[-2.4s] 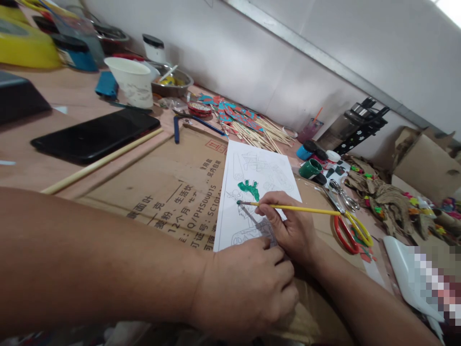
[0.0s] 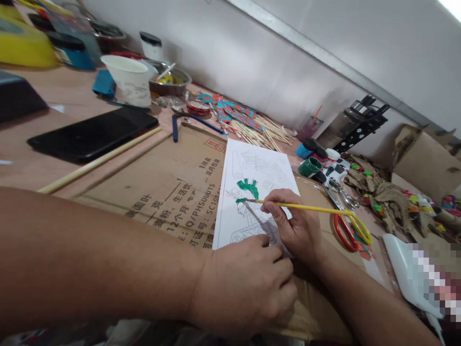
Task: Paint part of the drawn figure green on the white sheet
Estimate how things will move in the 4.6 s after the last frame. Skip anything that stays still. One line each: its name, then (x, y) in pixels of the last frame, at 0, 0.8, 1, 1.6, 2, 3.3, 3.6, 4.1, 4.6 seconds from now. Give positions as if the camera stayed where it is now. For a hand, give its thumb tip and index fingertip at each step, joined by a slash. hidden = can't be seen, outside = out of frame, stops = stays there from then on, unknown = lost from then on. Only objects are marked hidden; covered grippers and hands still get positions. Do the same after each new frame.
yellow paintbrush: (298, 207) (306, 208) (304, 206) (294, 207) (295, 204) (304, 200) (315, 202) (306, 205) (302, 206)
right hand: (266, 206)/(262, 209) (274, 205)/(269, 208) (275, 204)/(271, 208) (264, 205)/(260, 209) (266, 203)/(262, 208) (275, 200)/(271, 202) (282, 200)/(279, 204) (277, 205)/(272, 211) (274, 207)/(270, 212)

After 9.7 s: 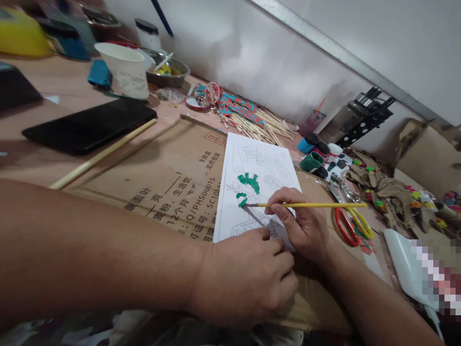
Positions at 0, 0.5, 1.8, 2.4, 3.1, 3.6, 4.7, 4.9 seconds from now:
right hand: (273, 207)/(269, 212) (273, 205)/(270, 211) (277, 198)/(273, 204) (280, 196)/(275, 199) (279, 199)/(274, 203) (272, 202)/(267, 205) (272, 205)/(270, 210) (271, 206)/(268, 212)

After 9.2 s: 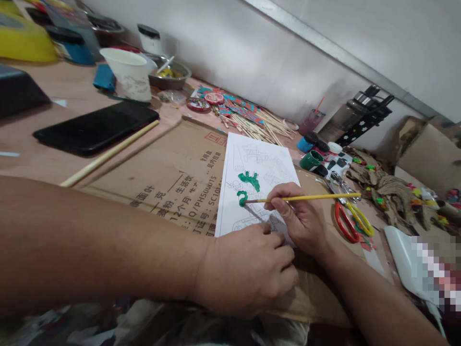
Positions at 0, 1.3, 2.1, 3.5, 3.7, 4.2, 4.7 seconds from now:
right hand: (272, 200)/(269, 207) (273, 192)/(269, 198) (271, 194)/(269, 199) (269, 197)/(266, 201) stops

